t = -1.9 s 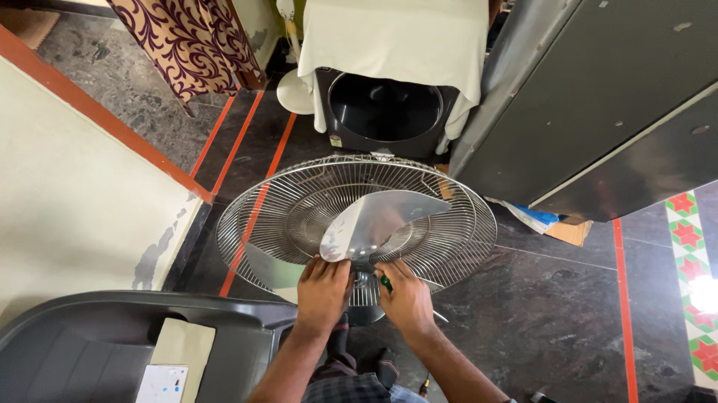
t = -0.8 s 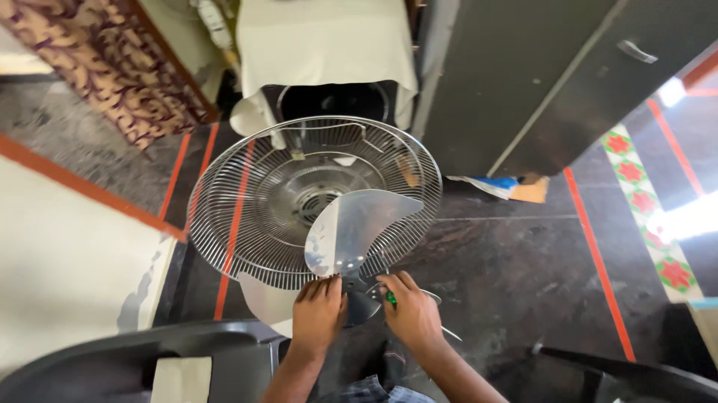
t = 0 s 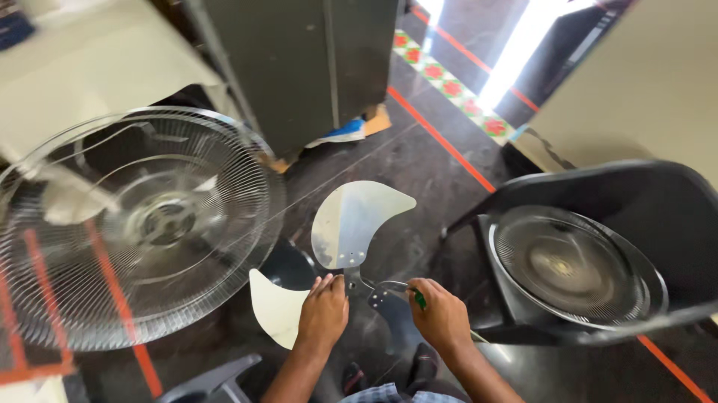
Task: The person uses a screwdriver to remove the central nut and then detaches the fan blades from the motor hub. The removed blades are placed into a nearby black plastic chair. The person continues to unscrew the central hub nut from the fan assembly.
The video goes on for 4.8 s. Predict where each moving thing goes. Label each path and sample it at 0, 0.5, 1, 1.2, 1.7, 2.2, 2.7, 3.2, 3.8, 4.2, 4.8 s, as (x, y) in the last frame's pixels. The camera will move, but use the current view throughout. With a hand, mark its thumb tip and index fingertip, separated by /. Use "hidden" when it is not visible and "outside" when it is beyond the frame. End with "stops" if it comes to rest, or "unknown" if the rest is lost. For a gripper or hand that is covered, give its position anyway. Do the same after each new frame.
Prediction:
three-blade metal fan rotor: (352, 284) (430, 274) (485, 284) (501, 284) (528, 281) (525, 278) (540, 278) (541, 271) (554, 257) (534, 246) (534, 246)
green-handled screwdriver: (433, 309) (530, 332) (600, 361) (601, 355) (609, 340) (603, 340) (616, 347) (615, 339) (617, 311) (591, 274) (475, 241)
left hand: (346, 297)/(340, 278) (430, 279)/(435, 258) (487, 283)/(495, 271) (504, 283)/(510, 272) (541, 276)/(546, 267) (538, 277)/(539, 266) (553, 275)/(555, 269) (550, 272)/(563, 254) (553, 265)/(574, 241) (514, 238)/(526, 206) (437, 257)/(448, 222)
right hand: (410, 293)/(412, 287) (507, 307)/(511, 300) (568, 321)/(578, 306) (572, 312)/(587, 305) (592, 308)/(603, 306) (596, 317)/(600, 312) (609, 323)/(612, 320) (609, 316)/(613, 311) (601, 278)/(604, 273) (565, 238)/(574, 226) (463, 218)/(460, 202)

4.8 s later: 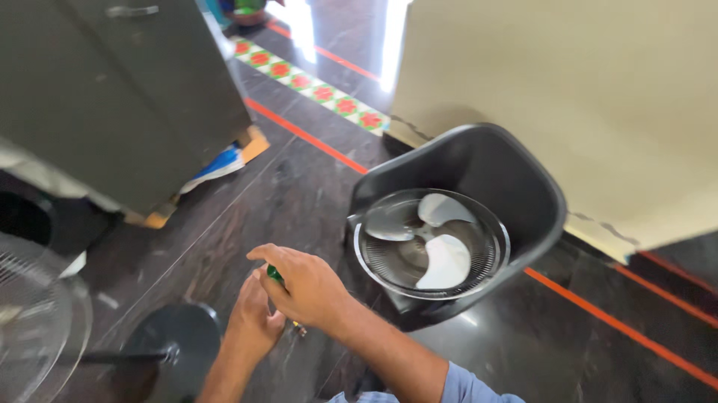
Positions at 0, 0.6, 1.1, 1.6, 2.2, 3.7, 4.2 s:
green-handled screwdriver: (285, 293) outside outside outside outside outside outside
left hand: (283, 306)/(278, 264) outside/(172, 400) outside outside outside outside outside
right hand: (261, 273)/(254, 255) outside outside outside outside outside outside

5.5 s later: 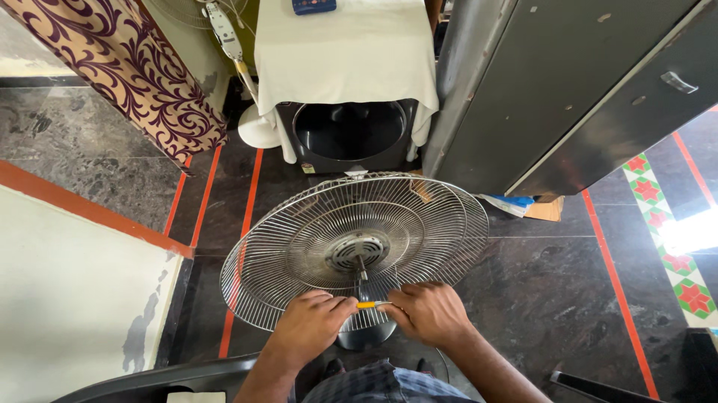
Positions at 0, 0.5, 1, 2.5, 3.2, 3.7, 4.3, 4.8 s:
green-handled screwdriver: (381, 303) (384, 301) (392, 315) (384, 287) (384, 277) (389, 284) (385, 281) (382, 282)
left hand: (355, 312)/(353, 302) (356, 309)/(356, 303) (370, 313)/(378, 305) (366, 261)/(373, 255) (372, 261)/(374, 254) (374, 266)/(376, 258) (372, 264)/(376, 261) (372, 264)/(379, 268)
right hand: (382, 310)/(398, 306) (392, 309)/(391, 284) (377, 324)/(378, 317) (378, 295)/(379, 281) (379, 288)/(383, 268) (388, 295)/(389, 275) (383, 290)/(385, 275) (380, 286)/(371, 278)

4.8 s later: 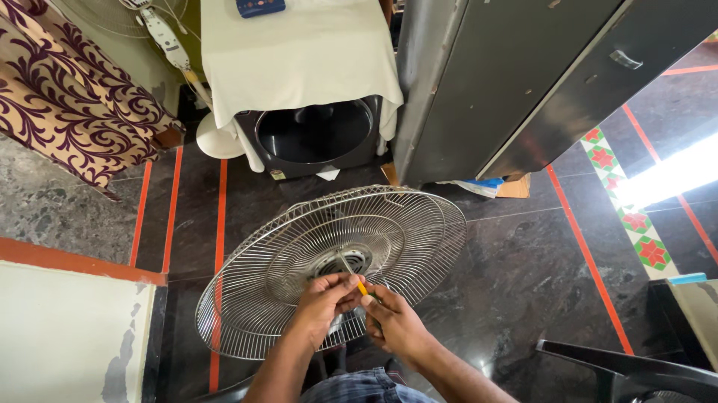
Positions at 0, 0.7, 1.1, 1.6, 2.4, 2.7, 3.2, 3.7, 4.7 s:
right hand: (365, 300)/(355, 292) (368, 313)/(373, 291) (361, 307)/(365, 289) (366, 299)/(351, 293) (362, 310)/(368, 297) (362, 309)/(367, 299) (362, 307)/(368, 300) (355, 304)/(359, 284) (364, 299)/(348, 293)

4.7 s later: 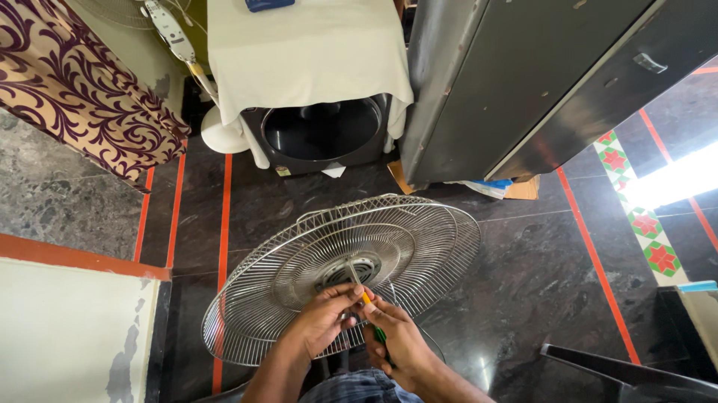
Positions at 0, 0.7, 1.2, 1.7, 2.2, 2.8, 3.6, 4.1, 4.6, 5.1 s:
right hand: (371, 305)/(355, 298) (373, 304)/(362, 316) (365, 310)/(362, 302) (367, 312)/(363, 301) (364, 313)/(358, 302) (366, 316)/(360, 309) (363, 314)/(360, 316) (365, 314)/(361, 316) (363, 309)/(357, 313) (370, 306)/(362, 321)

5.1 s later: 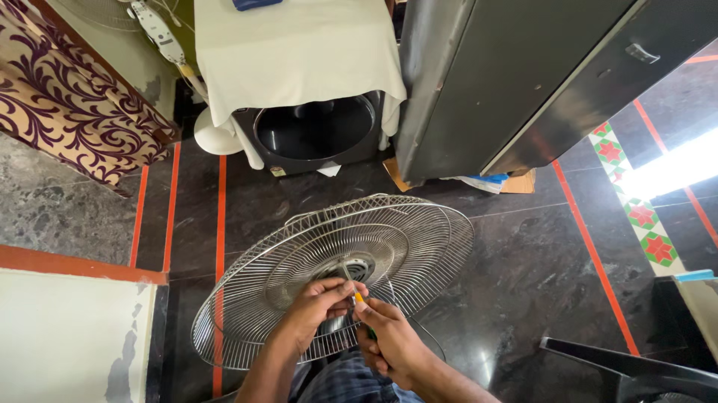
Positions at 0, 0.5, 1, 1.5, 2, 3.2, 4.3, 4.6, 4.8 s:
green-handled screwdriver: (363, 309) (365, 310) (365, 311) (364, 313) (367, 313) (371, 315) (385, 314) stops
left hand: (350, 283)/(362, 290) (352, 283)/(361, 294) (353, 287)/(362, 298) (352, 286)/(361, 297) (354, 285)/(365, 298) (337, 292)/(347, 294) (353, 316)/(359, 311) (359, 318)/(359, 313) (361, 319)/(360, 302)
right hand: (363, 303)/(355, 318) (364, 302)/(358, 314) (364, 303)/(361, 318) (369, 301)/(362, 318) (370, 305)/(363, 320) (366, 319)/(379, 324) (384, 331)/(384, 309) stops

